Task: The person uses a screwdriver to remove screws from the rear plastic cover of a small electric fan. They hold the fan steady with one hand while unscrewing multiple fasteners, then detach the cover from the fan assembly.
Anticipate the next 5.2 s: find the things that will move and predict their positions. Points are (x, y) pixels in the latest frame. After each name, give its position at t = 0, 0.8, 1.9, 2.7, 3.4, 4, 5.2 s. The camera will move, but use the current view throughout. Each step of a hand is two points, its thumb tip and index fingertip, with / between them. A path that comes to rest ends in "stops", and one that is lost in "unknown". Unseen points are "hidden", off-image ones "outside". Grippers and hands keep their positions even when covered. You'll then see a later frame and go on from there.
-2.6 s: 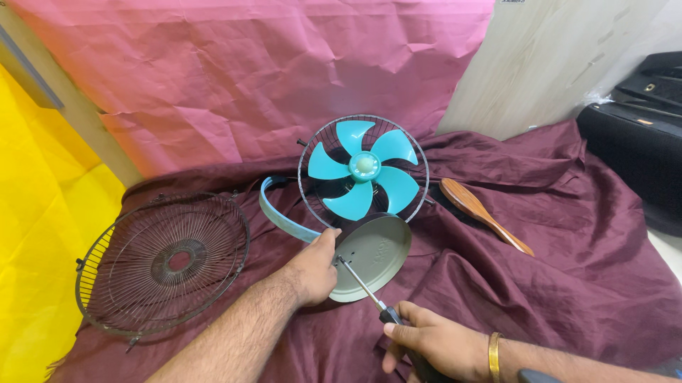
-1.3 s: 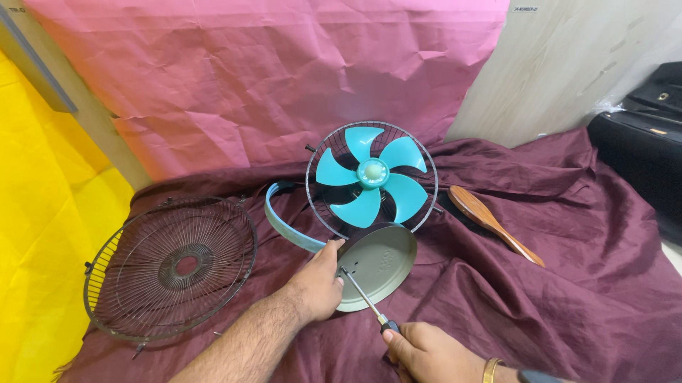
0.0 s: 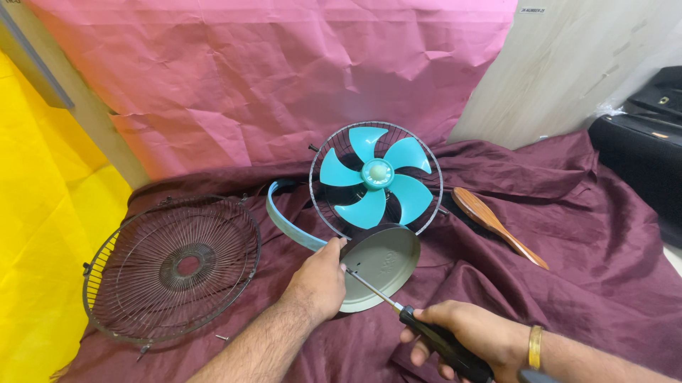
black-handled screwdriver: (416, 320) (402, 322) (392, 307) (400, 312) (394, 312) (393, 319) (394, 321)
left hand: (341, 265)/(343, 242) (341, 266)/(342, 239) (329, 259)/(332, 234) (333, 263)/(335, 235) stops
right hand: (418, 312)/(412, 342) (413, 334)/(408, 345) (394, 321)/(407, 318) (400, 330)/(412, 311) (394, 325)/(399, 346) (394, 337)/(408, 347) (396, 340)/(400, 333)

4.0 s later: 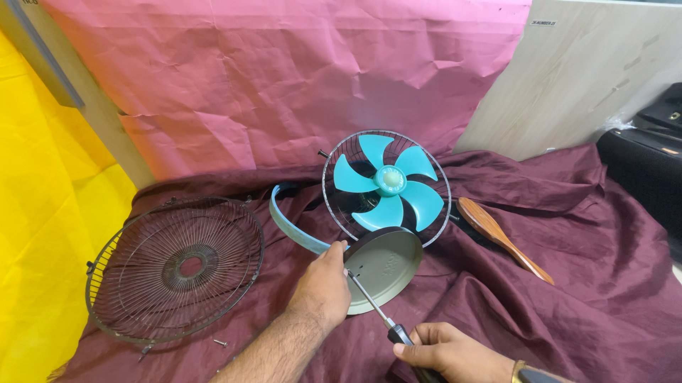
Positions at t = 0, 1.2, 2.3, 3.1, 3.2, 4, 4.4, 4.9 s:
black-handled screwdriver: (396, 332) (397, 333) (392, 339) (380, 345) (382, 345) (382, 346) (397, 343) (404, 337)
right hand: (397, 350)/(411, 361) (400, 353)/(403, 346) (406, 353)/(390, 354) (396, 365)/(379, 359) (389, 371)/(384, 364) (383, 370)/(393, 381) (413, 357)/(396, 363) (430, 341)/(420, 348)

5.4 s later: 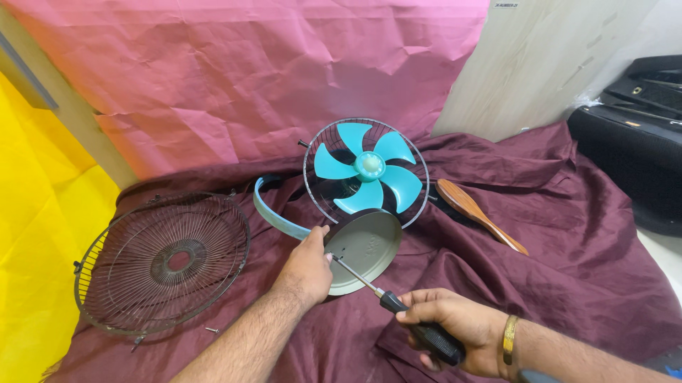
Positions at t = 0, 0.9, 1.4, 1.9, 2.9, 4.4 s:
black-handled screwdriver: (390, 301) (394, 296) (385, 304) (379, 314) (379, 314) (370, 320)
left hand: (327, 254)/(325, 229) (325, 256)/(324, 228) (321, 262)/(322, 227) (326, 252)/(322, 230) (322, 255)/(320, 244) (327, 255)/(322, 245)
right hand: (401, 315)/(400, 314) (406, 312)/(398, 291) (395, 316)/(395, 318) (386, 327)/(378, 331) (385, 329)/(386, 333) (371, 334)/(373, 338)

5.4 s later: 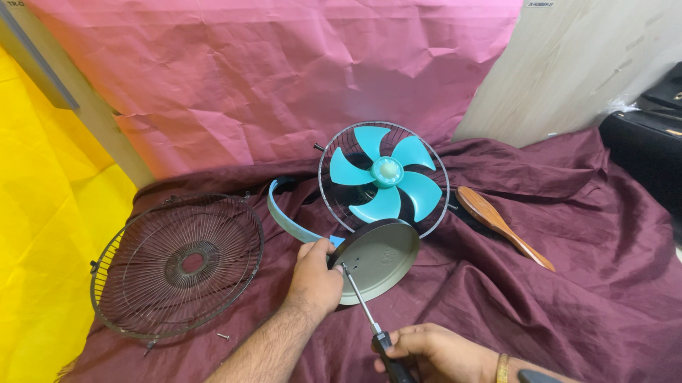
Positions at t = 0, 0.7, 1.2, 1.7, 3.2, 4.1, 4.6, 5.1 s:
black-handled screwdriver: (382, 339) (394, 337) (406, 332) (418, 340) (404, 356) (380, 350) (386, 348) (404, 327)
small metal screw: (344, 266) (345, 271) (349, 270) (364, 285) (242, 371) hidden hidden hidden
left hand: (338, 267)/(335, 254) (351, 278)/(346, 282) (341, 265)/(344, 267) (338, 268)/(345, 268) (246, 350)/(245, 356) (327, 299)/(324, 268) (330, 299)/(326, 267) (343, 296)/(341, 266)
right hand: (386, 351)/(383, 354) (393, 376)/(398, 351) (409, 373)/(410, 341) (422, 381)/(425, 352) outside/(405, 375) (381, 366)/(388, 378) (388, 363)/(396, 375) (417, 353)/(416, 325)

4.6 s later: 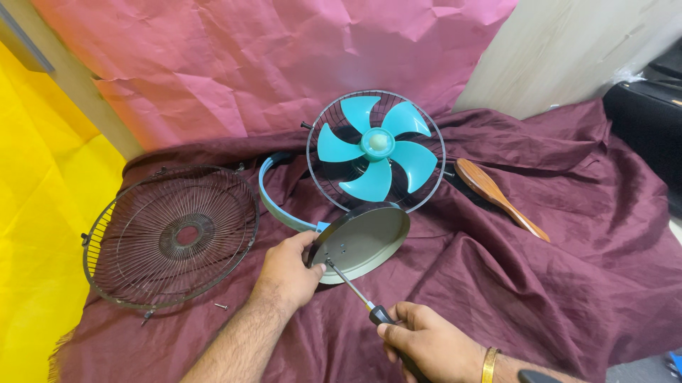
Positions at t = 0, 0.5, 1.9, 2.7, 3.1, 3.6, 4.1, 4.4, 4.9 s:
black-handled screwdriver: (378, 315) (397, 295) (407, 288) (397, 289) (409, 298) (404, 297) (416, 298) stops
left hand: (323, 268)/(320, 236) (336, 265)/(335, 235) (343, 262)/(341, 232) (342, 263)/(345, 229) (345, 268)/(348, 232) (339, 275)/(347, 236) (347, 272)/(354, 232) (353, 272)/(357, 234) (349, 272)/(349, 230)
right hand: (379, 329)/(387, 340) (408, 320)/(408, 293) (409, 302)/(424, 317) (400, 302)/(413, 311) (398, 297)/(412, 333) (410, 317)/(424, 322) (421, 309)/(423, 320) (416, 322)/(426, 332) (416, 316)/(425, 326)

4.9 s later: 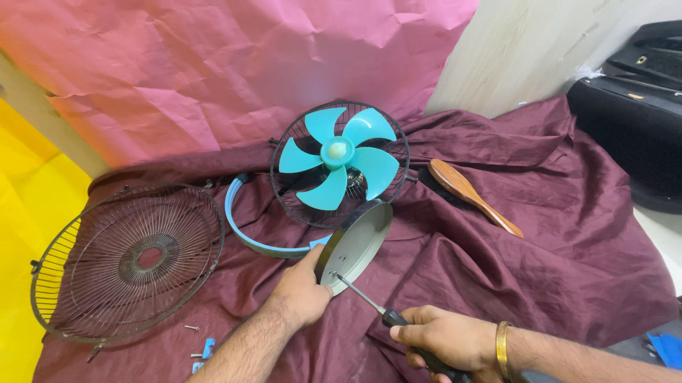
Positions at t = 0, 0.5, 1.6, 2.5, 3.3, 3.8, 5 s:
black-handled screwdriver: (391, 317) (390, 314) (390, 316) (388, 306) (387, 321) (385, 311) (401, 300)
small fan with turquoise blades and round base: (338, 185) (337, 185) (335, 186) (338, 186) (338, 189) (325, 187) (320, 185)
left hand: (324, 289)/(323, 245) (323, 290)/(323, 245) (325, 287)/(326, 245) (327, 283)/(328, 255) (332, 287)/(331, 252) (328, 289)/(324, 247) (346, 280)/(324, 249)
right hand: (392, 332)/(403, 342) (392, 331)/(404, 343) (396, 337)/(405, 327) (391, 325)/(398, 330) (388, 338)/(397, 355) (392, 332)/(405, 327) (392, 293)/(404, 326)

